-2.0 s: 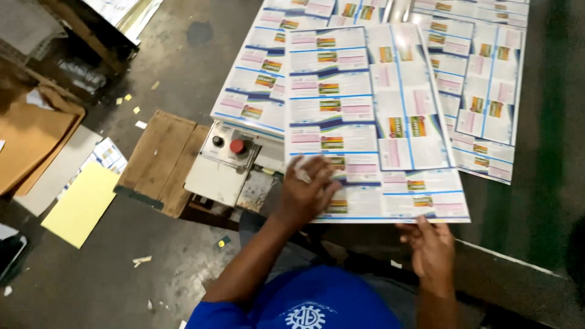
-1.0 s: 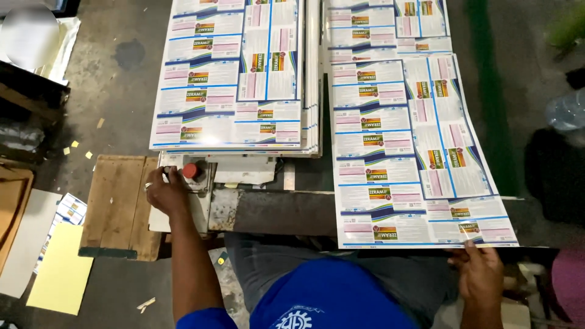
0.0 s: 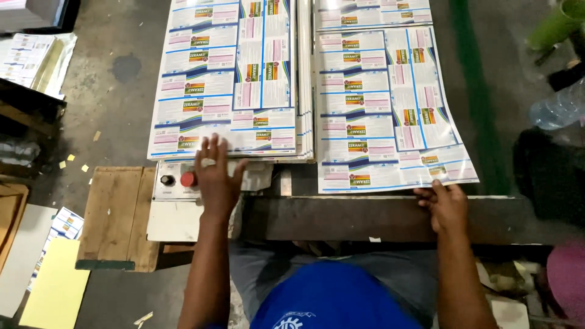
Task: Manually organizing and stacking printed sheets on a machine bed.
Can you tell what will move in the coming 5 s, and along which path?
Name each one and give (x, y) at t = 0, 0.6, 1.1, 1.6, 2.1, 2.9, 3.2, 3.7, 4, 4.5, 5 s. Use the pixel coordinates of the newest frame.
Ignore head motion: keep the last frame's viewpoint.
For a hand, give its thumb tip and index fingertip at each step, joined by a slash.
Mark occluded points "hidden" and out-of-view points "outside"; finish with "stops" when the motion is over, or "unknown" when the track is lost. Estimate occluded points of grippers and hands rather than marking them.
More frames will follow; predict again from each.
printed label sheet: (388, 108) outside outside outside outside outside outside hidden hidden hidden hidden
printed label sheet: (227, 69) (228, 64) (287, 111) (369, 125) (405, 142) (405, 24) stops
printed label sheet: hidden hidden (183, 76) (183, 76) (232, 75) (243, 88) (286, 116) (344, 131) (385, 140) (404, 153) (392, 131)
printed label sheet: hidden hidden hidden hidden hidden (230, 66) (230, 66) (230, 66) (230, 66) (252, 68) (261, 83)
left hand: (243, 162)/(221, 141) (239, 147)/(241, 140) (333, 204)/(338, 186) (271, 160)/(263, 139) (252, 156)/(251, 144) (271, 167)/(272, 156) (337, 203)/(337, 188) (266, 160)/(262, 143) (266, 168)/(254, 144) (243, 144)/(245, 135) (256, 166)/(256, 158)
right hand: (435, 181)/(433, 178) (413, 188)/(413, 174) (356, 188)/(346, 180) (428, 207)/(425, 201) (454, 229)/(452, 223) (418, 202)/(422, 188) (362, 201)/(356, 191) (421, 204)/(417, 199) (457, 225)/(455, 218) (471, 241)/(469, 235) (453, 208)/(453, 203)

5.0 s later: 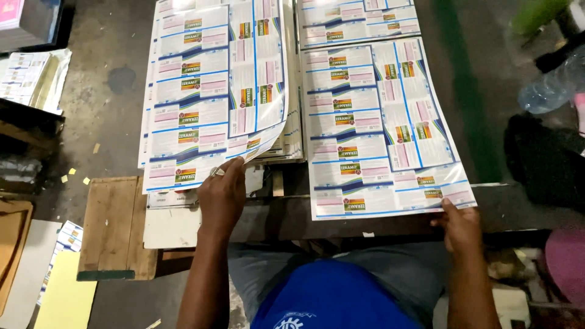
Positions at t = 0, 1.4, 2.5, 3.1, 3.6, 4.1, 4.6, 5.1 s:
printed label sheet: (382, 126) (360, 27) (360, 27) (360, 27) (360, 27) (360, 27) hidden hidden
printed label sheet: (219, 91) (338, 140) (376, 141) (340, 12) stops
printed label sheet: hidden (216, 80) (216, 80) (215, 75) (247, 93) (327, 115) (389, 137) (381, 128)
printed label sheet: hidden hidden hidden hidden outside outside outside (210, 78)
left hand: (242, 169)/(241, 161) (153, 186)/(141, 185) (177, 175)/(145, 173) (242, 161)/(234, 145) (296, 177)/(297, 164) (285, 164)/(277, 144) (248, 159)/(241, 139) (253, 159)/(254, 147)
right hand: (444, 199)/(444, 194) (439, 206)/(437, 196) (455, 224)/(453, 218) (451, 183)/(444, 178) (364, 183)/(358, 168) (407, 176)/(402, 164) (458, 219)/(456, 214) (443, 212)/(440, 209)

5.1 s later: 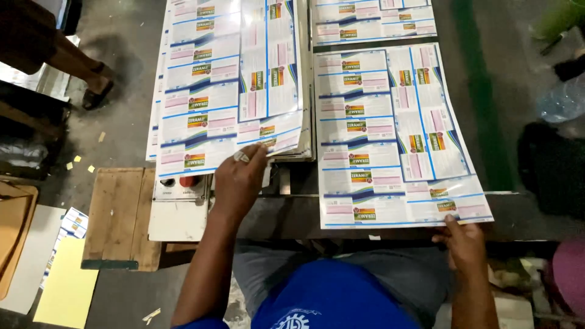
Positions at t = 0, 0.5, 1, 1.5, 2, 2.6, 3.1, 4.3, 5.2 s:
printed label sheet: (395, 133) (360, 21) (360, 21) (360, 21) (360, 21) (360, 21) (360, 21) hidden hidden
printed label sheet: (232, 84) (207, 119) (274, 144) (380, 141) (397, 154) (376, 124) (347, 23) stops
printed label sheet: (157, 96) (157, 96) (157, 96) (157, 96) (201, 79) (205, 111) (218, 145) (392, 160) (339, 25)
printed label sheet: hidden hidden hidden hidden hidden (144, 86) (144, 86) (214, 78) (214, 100)
left hand: (262, 160)/(264, 147) (289, 189)/(292, 175) (341, 206)/(339, 184) (273, 166)/(249, 135) (248, 147)/(250, 137) (273, 177)/(276, 164) (317, 202)/(317, 190) (246, 153)/(244, 142) (263, 175)/(263, 164)
right hand: (450, 218)/(447, 214) (423, 191)/(429, 180) (388, 195)/(380, 190) (458, 223)/(458, 214) (466, 241)/(462, 235) (450, 195)/(447, 189) (396, 204)/(395, 189) (473, 242)/(471, 235) (445, 206)/(452, 193)

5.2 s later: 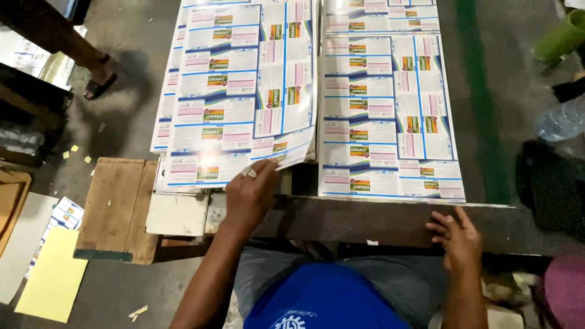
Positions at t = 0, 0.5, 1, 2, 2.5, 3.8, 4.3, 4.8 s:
printed label sheet: (245, 93) (299, 132) (379, 150) (396, 145) (390, 28) stops
printed label sheet: (168, 78) (168, 78) (168, 78) (245, 87) (248, 108) (409, 164) (396, 152) (395, 39)
printed label sheet: hidden hidden hidden (168, 83) (168, 83) (241, 73) (243, 88) (253, 105)
left hand: (275, 173)/(275, 162) (358, 220)/(361, 199) (277, 163)/(257, 135) (269, 164)/(269, 153) (292, 180)/(293, 169) (252, 145)/(254, 135) (268, 166)/(271, 154) (283, 180)/(287, 167)
right hand: (447, 217)/(454, 205) (377, 206)/(370, 200) (452, 231)/(450, 224) (450, 230)/(447, 223) (424, 218)/(425, 204) (469, 256)/(466, 250) (452, 239)/(450, 235) (441, 221)/(448, 208)

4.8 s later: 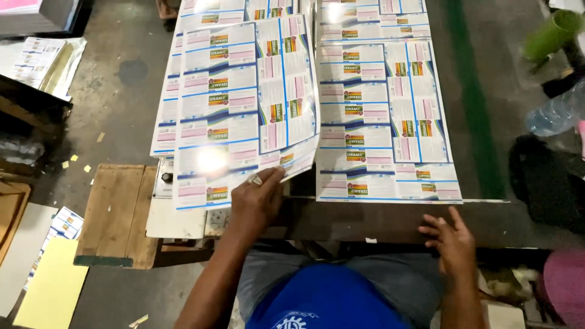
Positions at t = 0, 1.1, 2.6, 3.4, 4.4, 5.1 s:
printed label sheet: (247, 110) (403, 168) outside stops
printed label sheet: (170, 80) (170, 80) (311, 275) (474, 240) (480, 109) (367, 3)
printed label sheet: hidden hidden (242, 117) (242, 117) (297, 36) (242, 44)
left hand: (280, 184)/(283, 170) (266, 161)/(246, 131) (349, 257)/(349, 246) (293, 172)/(277, 142) (274, 146)/(269, 134) (261, 139)/(262, 127)
right hand: (439, 219)/(445, 206) (470, 257)/(469, 249) (372, 247)/(365, 231) (483, 279)/(480, 271) (442, 234)/(437, 229) (430, 176)/(425, 172)

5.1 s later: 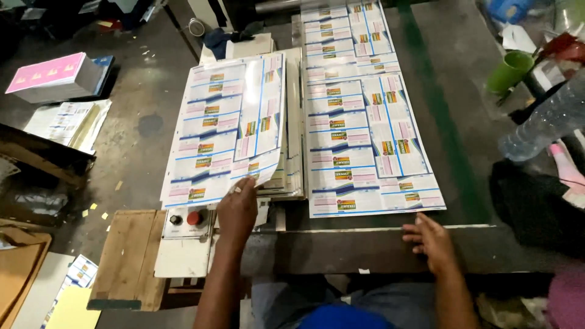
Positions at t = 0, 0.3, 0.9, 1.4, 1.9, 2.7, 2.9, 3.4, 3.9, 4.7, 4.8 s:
printed label sheet: (227, 126) (247, 170) (292, 174) (374, 193) (368, 181) (352, 127) stops
printed label sheet: hidden (182, 128) (182, 128) (182, 128) (216, 136) (262, 174) (264, 175) (324, 178) (379, 194) (351, 152) (350, 146)
printed label sheet: hidden hidden hidden hidden hidden (177, 131) (177, 131) (177, 131) (201, 131) (171, 140) (150, 139)
left hand: (254, 190)/(255, 180) (312, 230)/(313, 221) (292, 226)/(286, 209) (256, 202)/(237, 180) (239, 195)/(239, 191) (324, 245)/(324, 233) (326, 252)/(328, 237) (265, 201)/(257, 186) (240, 189)/(238, 180) (252, 204)/(252, 195) (263, 209)/(262, 199)
right hand: (419, 220)/(416, 215) (353, 241)/(348, 228) (387, 233)/(384, 228) (452, 274)/(450, 268) (436, 250)/(434, 246) (339, 249)/(334, 241) (339, 243)/(332, 242) (404, 246)/(401, 238) (455, 279)/(452, 270) (416, 227)/(416, 220) (410, 233)/(414, 223)

